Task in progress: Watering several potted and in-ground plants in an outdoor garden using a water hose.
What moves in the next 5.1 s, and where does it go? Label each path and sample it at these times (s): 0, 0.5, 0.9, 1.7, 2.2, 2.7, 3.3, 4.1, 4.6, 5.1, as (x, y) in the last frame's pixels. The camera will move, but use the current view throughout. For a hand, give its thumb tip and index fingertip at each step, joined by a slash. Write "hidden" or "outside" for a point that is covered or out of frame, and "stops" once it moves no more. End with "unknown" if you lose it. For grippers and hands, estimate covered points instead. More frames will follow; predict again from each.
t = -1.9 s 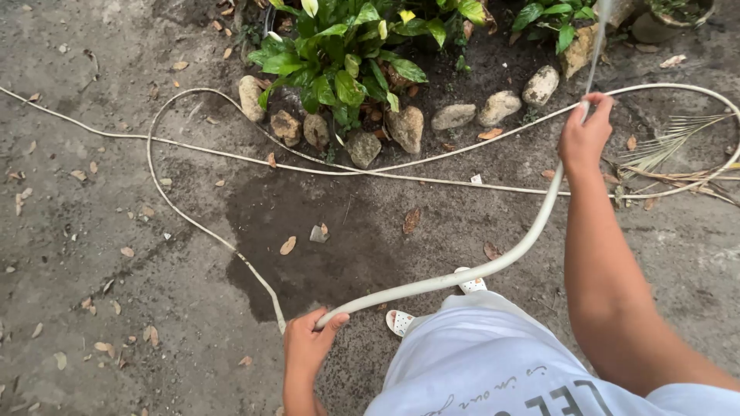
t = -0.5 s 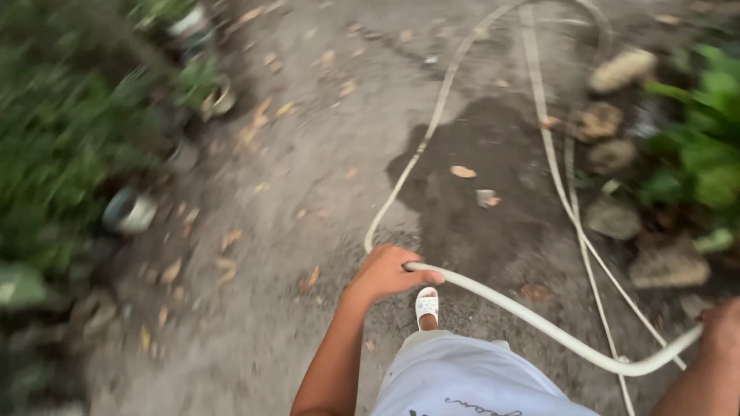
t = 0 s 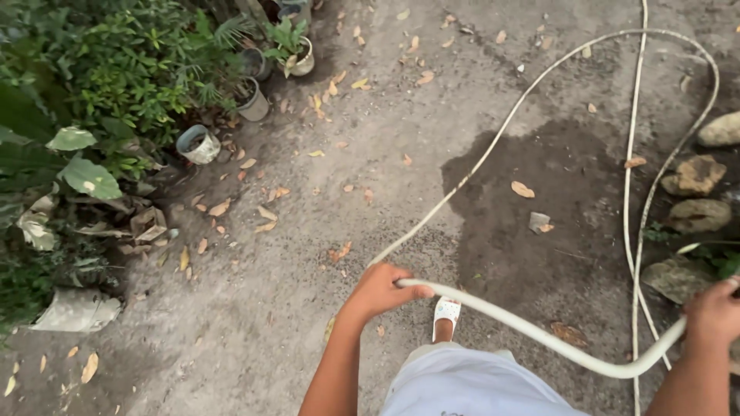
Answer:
white garden hose: (538, 334) (546, 353) (577, 388) outside (562, 379) (534, 344) (568, 345) (534, 342) (595, 412) outside
left hand: (431, 296)/(408, 297) (447, 293)/(416, 289) (482, 283)/(457, 276) (566, 309)/(535, 290) (479, 257)/(457, 253) (431, 259)/(419, 261) (445, 253)/(427, 256) (435, 243)/(416, 245) (512, 265)/(491, 259) (573, 310)/(549, 297)
right hand: (721, 284)/(703, 287) outside outside outside outside outside outside outside outside outside

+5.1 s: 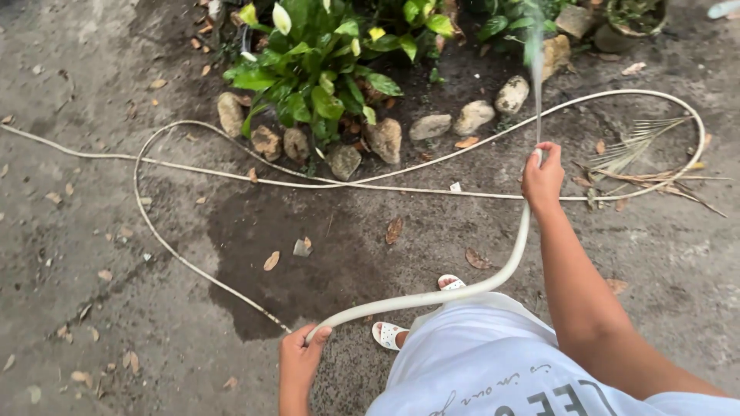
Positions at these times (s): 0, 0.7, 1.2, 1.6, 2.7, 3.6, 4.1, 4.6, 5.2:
white garden hose: (451, 295) (491, 257) (523, 257) (529, 256) (416, 258) (241, 267) (37, 245) (57, 253) outside
left hand: (328, 329)/(322, 341) (368, 293)/(354, 311) (411, 271)/(387, 291) (408, 268)/(384, 287) (326, 341)/(322, 361) (134, 379)/(156, 402) (20, 280)/(47, 304) outside outside
right hand: (534, 153)/(538, 149) (574, 104)/(580, 97) (637, 148)/(645, 144) (628, 150)/(634, 147) (447, 119)/(450, 112) (296, 150)/(296, 143) unknown

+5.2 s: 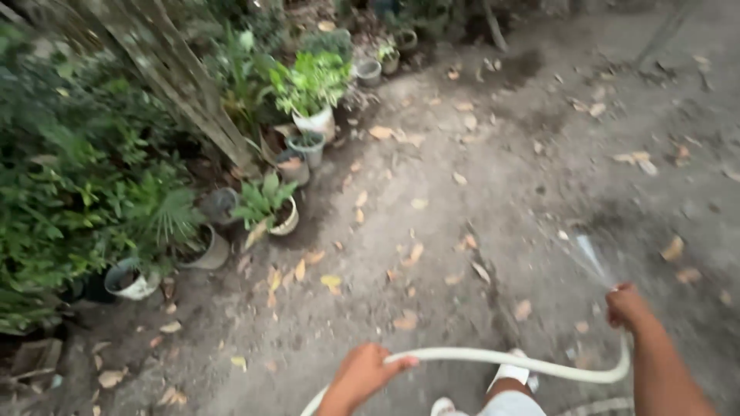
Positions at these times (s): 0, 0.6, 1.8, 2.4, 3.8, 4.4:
white garden hose: (520, 362) (555, 173) (512, 57) (565, 21) outside (571, 2)
left hand: (414, 362)/(379, 373) (461, 182)/(444, 202) (455, 34)/(442, 47) (507, 8)/(494, 20) outside/(502, 6) outside/(492, 7)
right hand: (608, 289)/(618, 285) (601, 84)/(605, 81) (556, 21)/(559, 20) outside outside outside

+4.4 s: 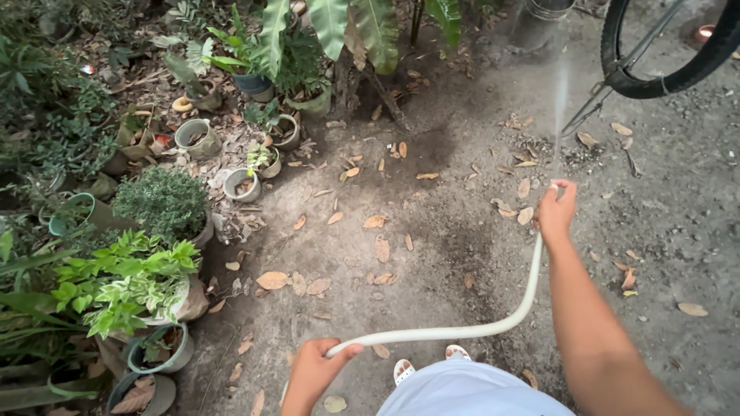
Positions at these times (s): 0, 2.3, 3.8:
white garden hose: (486, 329) (389, 148) (383, 135)
left hand: (359, 349)/(340, 365) (294, 151)/(294, 154) (292, 141)/(280, 149)
right hand: (548, 187)/(553, 183) (473, 69)/(477, 67) (462, 56)/(466, 55)

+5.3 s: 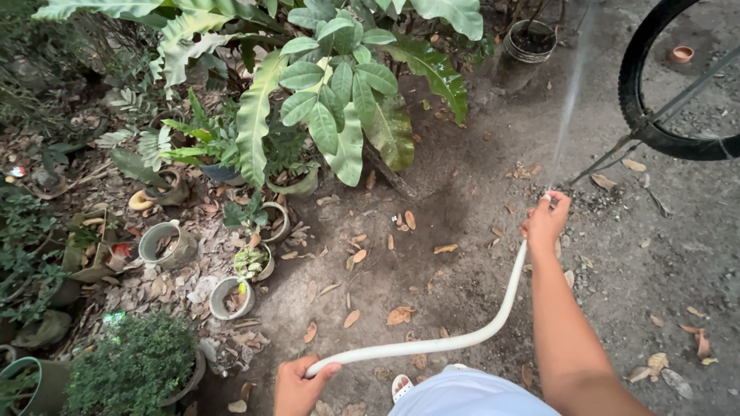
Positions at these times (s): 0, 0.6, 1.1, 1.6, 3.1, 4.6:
white garden hose: (474, 339) (473, 339) (474, 341) (474, 346) (459, 359) (481, 363)
left hand: (337, 366)/(321, 379) (337, 366)/(323, 381) (337, 369)/(321, 384) (337, 374)/(320, 388) (328, 402)/outside (345, 410)/outside
right hand: (545, 196)/(549, 195) (546, 200)/(549, 199) (547, 205)/(550, 203) (545, 209)/(550, 207) (510, 208)/(513, 206) (526, 212)/(529, 209)

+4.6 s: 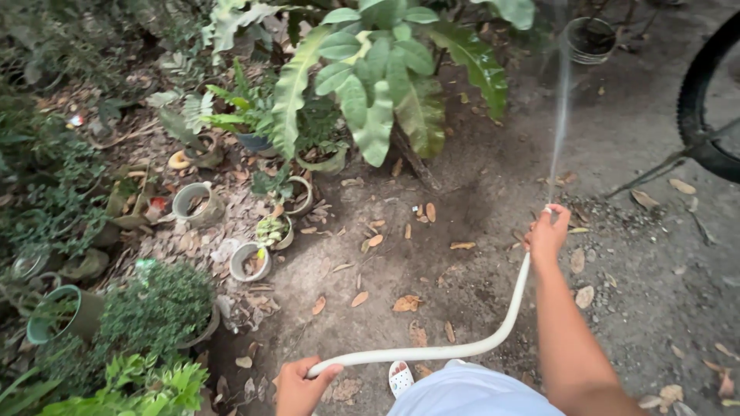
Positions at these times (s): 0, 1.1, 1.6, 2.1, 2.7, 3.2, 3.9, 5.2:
white garden hose: (474, 348) (526, 384) outside outside outside outside (289, 315) (197, 304)
left hand: (337, 368)/(324, 380) (381, 404)/outside outside outside outside outside (192, 408)/(192, 414) (89, 370)/(91, 377)
right hand: (546, 210)/(549, 208) (587, 233)/(590, 231) (538, 260)/(540, 257) (509, 306)/(509, 303) (613, 355)/(619, 351) (440, 302)/(441, 298) (316, 138)/(317, 134) (233, 171)/(234, 169)

